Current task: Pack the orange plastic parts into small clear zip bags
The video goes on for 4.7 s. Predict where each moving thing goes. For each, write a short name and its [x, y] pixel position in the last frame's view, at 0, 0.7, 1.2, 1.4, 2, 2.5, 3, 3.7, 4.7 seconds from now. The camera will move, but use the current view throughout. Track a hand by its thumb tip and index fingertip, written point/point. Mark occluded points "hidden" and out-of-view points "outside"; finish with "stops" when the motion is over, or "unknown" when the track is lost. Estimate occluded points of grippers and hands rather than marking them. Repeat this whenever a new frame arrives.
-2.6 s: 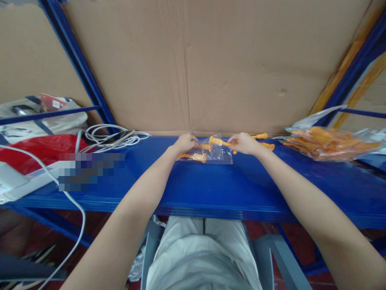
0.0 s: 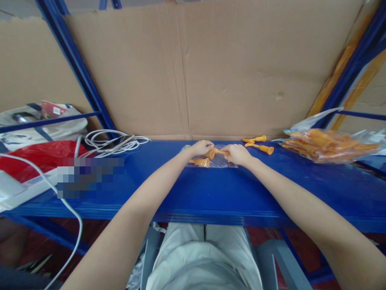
orange plastic part: [221, 152] [221, 150] [220, 147] [220, 148] [221, 147] [219, 149] [218, 150] [215, 151] [210, 150]
left hand: [212, 146]/[215, 148] [212, 144]/[216, 146] [213, 143]/[216, 146] [218, 144]/[219, 148] [219, 142]/[220, 144] [221, 144]/[220, 147] [217, 141]/[220, 143] [198, 144]/[192, 141] [202, 150]/[203, 152]
right hand: [226, 155]/[220, 152] [227, 152]/[220, 149] [222, 148]/[229, 144] [222, 151]/[226, 146] [221, 148]/[226, 145] [222, 150]/[222, 149] [220, 152]/[221, 151] [219, 154]/[219, 154] [215, 151]/[219, 153]

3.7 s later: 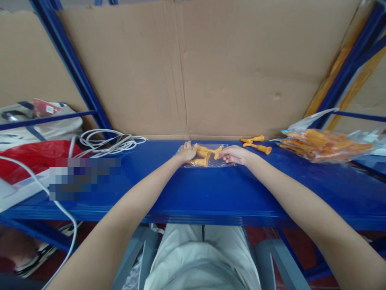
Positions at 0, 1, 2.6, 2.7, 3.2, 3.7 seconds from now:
clear zip bag with colorful header: [206, 157] [203, 156] [200, 151] stops
orange plastic part: [259, 147] [259, 147] [251, 151] [244, 151] [243, 152] [239, 150]
left hand: [196, 144]/[190, 141] [200, 150]/[202, 152] [195, 147]/[196, 146] stops
right hand: [217, 155]/[218, 154] [214, 151]/[217, 153] [243, 146]/[247, 152] [241, 146]/[242, 151] [246, 152]/[239, 147] [247, 153]/[241, 151]

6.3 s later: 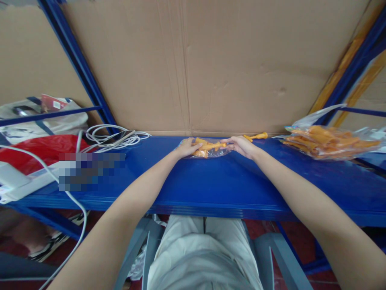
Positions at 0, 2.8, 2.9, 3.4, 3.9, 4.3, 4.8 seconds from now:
clear zip bag with colorful header: [206, 150] [211, 149] stops
left hand: [201, 144]/[196, 139] [198, 140]/[200, 141] [198, 140]/[200, 141] [198, 142]/[201, 139] [203, 144]/[207, 141] stops
right hand: [224, 142]/[220, 142] [226, 152]/[220, 146] [226, 151]/[220, 146] [224, 146]/[223, 145] [224, 149]/[222, 148] [224, 146]/[222, 149] [224, 145]/[224, 149]

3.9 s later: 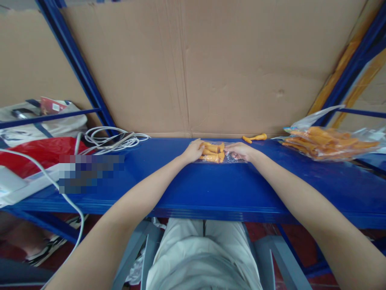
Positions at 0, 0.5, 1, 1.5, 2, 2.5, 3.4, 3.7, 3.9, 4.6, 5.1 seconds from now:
orange plastic part: [257, 138] [257, 138] [257, 138] [251, 140] [251, 142] [251, 146] [243, 146] [241, 147] [241, 147] [239, 147] [230, 149]
right hand: [224, 150]/[221, 150] [223, 148]/[221, 151] [223, 147]/[224, 150] [251, 137]/[250, 132] [249, 142]/[247, 139] [251, 146]/[249, 147] [240, 146]/[244, 152] [239, 144]/[245, 149] [240, 149]/[246, 152] [246, 149]/[241, 149] [230, 152]/[229, 152]

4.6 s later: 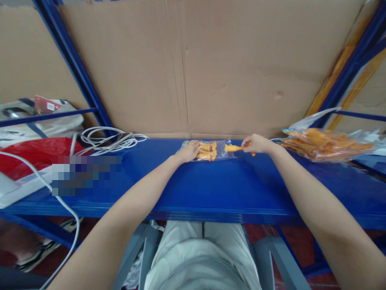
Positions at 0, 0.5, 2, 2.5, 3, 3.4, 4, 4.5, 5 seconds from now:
clear zip bag with colorful header: [210, 151] [212, 151] [214, 154] [211, 153] [212, 153] [213, 153] [207, 159] [207, 163] [209, 162]
orange plastic part: [238, 148] [229, 150] [222, 152] hidden hidden hidden hidden hidden hidden
left hand: [199, 147]/[201, 144] [199, 146]/[201, 143] [210, 145]/[212, 147] [200, 140]/[201, 142] [198, 143]/[199, 140] [196, 147]/[203, 145] [197, 142]/[198, 140] [197, 144]/[197, 142] [199, 147]/[196, 146]
right hand: [245, 150]/[240, 150] [230, 153]/[228, 153] [221, 151]/[220, 149] [217, 152]/[219, 149] [221, 152]/[224, 153] [219, 144]/[225, 150] [230, 141]/[233, 142] [224, 149]/[227, 148] [227, 146]/[227, 145]

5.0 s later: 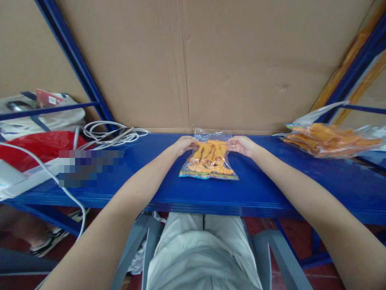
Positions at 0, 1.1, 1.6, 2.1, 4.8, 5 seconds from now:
clear zip bag with colorful header: [210, 157] [211, 158] [211, 160] [211, 165] [333, 128] [332, 129]
left hand: [200, 142]/[198, 141] [194, 145]/[199, 144] [195, 139]/[200, 143] [200, 138]/[205, 143] [198, 145]/[203, 145] [197, 145]/[201, 143]
right hand: [228, 142]/[228, 140] [231, 147]/[228, 147] [220, 139]/[229, 143] [218, 144]/[214, 148] [314, 105]/[326, 104] [267, 124]/[270, 119]

